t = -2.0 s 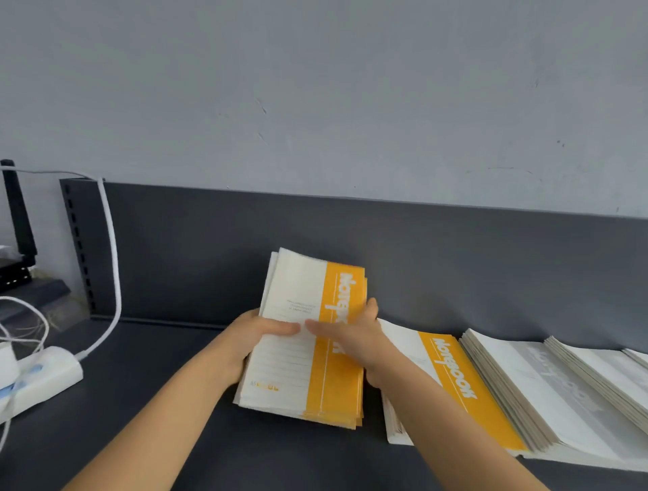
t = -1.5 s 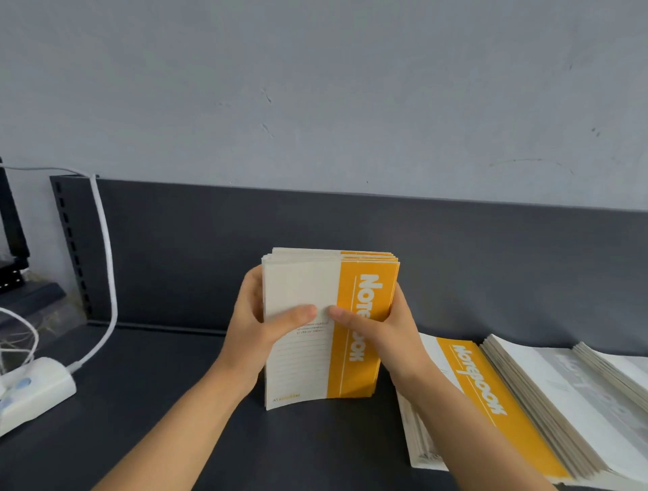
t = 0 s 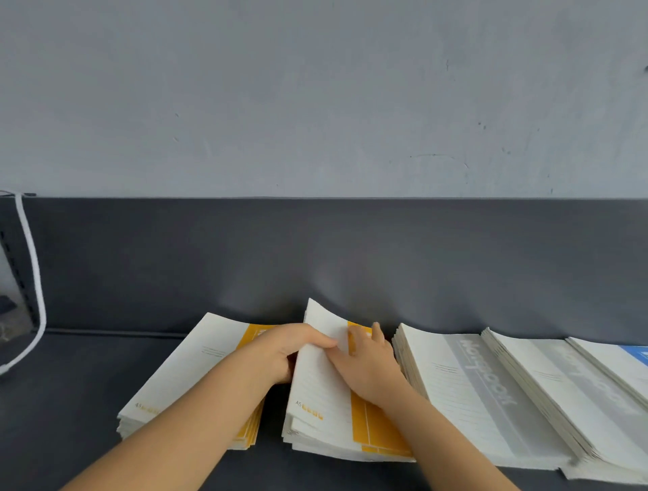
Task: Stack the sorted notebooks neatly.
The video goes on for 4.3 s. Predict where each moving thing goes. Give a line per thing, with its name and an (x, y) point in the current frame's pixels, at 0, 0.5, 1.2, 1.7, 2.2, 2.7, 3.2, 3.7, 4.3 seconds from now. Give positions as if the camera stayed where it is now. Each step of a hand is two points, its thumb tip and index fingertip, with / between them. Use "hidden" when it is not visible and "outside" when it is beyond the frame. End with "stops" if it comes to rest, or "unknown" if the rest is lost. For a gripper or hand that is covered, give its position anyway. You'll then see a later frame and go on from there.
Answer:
stack of yellow-and-white notebooks: (342, 388) (339, 347) (320, 325) (319, 340) (311, 344) (313, 349) (317, 348) (330, 363) (333, 378)
left hand: (341, 351)/(337, 345) (302, 321)/(308, 281) (311, 328)/(310, 255) (291, 320)/(299, 288) (281, 341)/(291, 286) (280, 347)/(291, 287) (288, 346)/(301, 285) (293, 326)/(303, 296) (298, 350)/(300, 340)
right hand: (325, 341)/(345, 325) (374, 313)/(373, 292) (355, 315)/(363, 273) (377, 308)/(372, 280) (370, 328)/(370, 278) (382, 329)/(369, 293) (368, 332)/(365, 283) (371, 323)/(372, 306) (363, 350)/(373, 347)

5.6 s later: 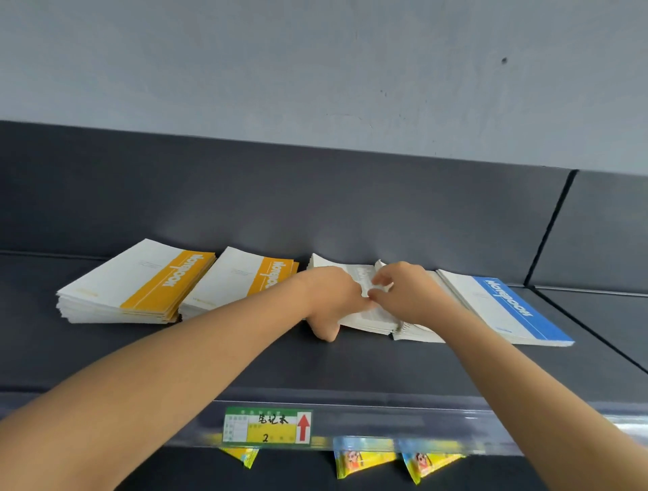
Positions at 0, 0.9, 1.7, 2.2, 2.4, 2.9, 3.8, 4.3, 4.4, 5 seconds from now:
stack of grey-and-white notebooks: (349, 294) (316, 290) (305, 295) stops
stack of grey-and-white notebooks: (417, 302) (417, 302) (417, 302) (417, 302) (422, 303) (416, 301) (402, 304) (393, 300) stops
stack of blue-and-white notebooks: (501, 309) (501, 309) (501, 309) (501, 309) (501, 309) (501, 309) (474, 311) (443, 309) stops
left hand: (339, 319)/(363, 300) (314, 307)/(337, 286) (306, 325)/(308, 286) (352, 276)/(352, 273) (405, 286)/(392, 286) (402, 298)/(392, 292) (408, 271)/(387, 255) (424, 335)/(415, 292) (422, 337)/(410, 299) (415, 330)/(412, 300)
right hand: (370, 285)/(372, 276) (331, 297)/(343, 314) (333, 299)/(341, 314) (397, 264)/(394, 266) (425, 292)/(427, 295) (423, 299)/(421, 302) (491, 313)/(524, 310) (459, 310)/(486, 308) (460, 307)/(484, 308) (464, 295)/(486, 305)

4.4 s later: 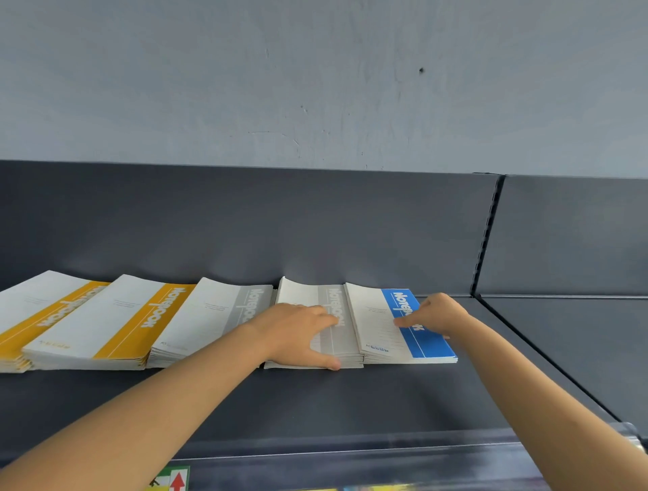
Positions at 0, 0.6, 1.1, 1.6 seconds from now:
left hand: (341, 363)/(338, 320) (333, 357)/(338, 321) (381, 361)/(371, 330) (384, 358)/(371, 308)
right hand: (394, 324)/(421, 323) (396, 312)/(419, 321) (405, 317)/(415, 324) (397, 314)/(408, 322)

